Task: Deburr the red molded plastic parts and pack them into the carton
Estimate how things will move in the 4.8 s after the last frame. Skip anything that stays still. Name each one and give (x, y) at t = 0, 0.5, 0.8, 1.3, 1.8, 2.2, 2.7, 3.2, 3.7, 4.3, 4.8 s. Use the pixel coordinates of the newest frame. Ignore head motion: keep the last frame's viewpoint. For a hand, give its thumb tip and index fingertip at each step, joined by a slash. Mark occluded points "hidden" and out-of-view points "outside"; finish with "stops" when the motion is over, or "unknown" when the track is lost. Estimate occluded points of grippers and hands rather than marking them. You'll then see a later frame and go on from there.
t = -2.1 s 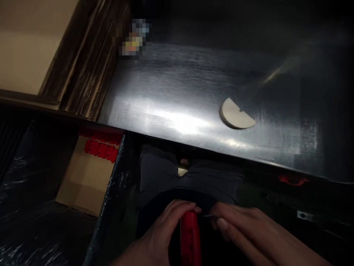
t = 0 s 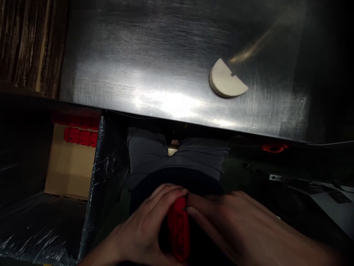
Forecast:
red molded plastic part: (179, 229) (179, 227) (180, 225) (170, 205) (165, 164) (229, 151) (218, 151) (163, 88) stops
cream half-round pad: (226, 81) (226, 81) (226, 81) (226, 81) (226, 81) (226, 81) (226, 81) (223, 73) (195, 82) (195, 98) (192, 98)
left hand: outside/(186, 192) outside/(185, 190) outside/(185, 190) (185, 263)/(168, 172) unknown
right hand: (191, 218)/(196, 234) (190, 213)/(193, 232) (193, 197)/(199, 217) (299, 104)/(284, 97) (260, 87)/(234, 88) unknown

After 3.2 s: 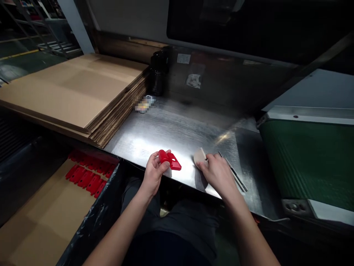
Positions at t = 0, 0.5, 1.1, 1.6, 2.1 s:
cream half-round pad: (200, 157) (185, 161) (185, 168) (183, 168) (194, 161)
left hand: (170, 161)/(163, 153) (177, 167)/(161, 153) (177, 166)/(162, 153) (177, 167)/(162, 153) (173, 165)/(161, 152)
right hand: (200, 161)/(203, 163) (187, 168)/(186, 170) (187, 170)/(187, 171) (185, 170)/(186, 173) (192, 166)/(193, 169)

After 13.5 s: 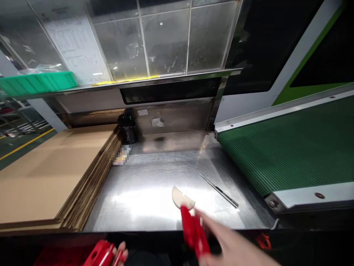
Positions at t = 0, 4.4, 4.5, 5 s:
red molded plastic part: (194, 233) (180, 167) stops
thin red plastic runner: (118, 258) hidden outside hidden

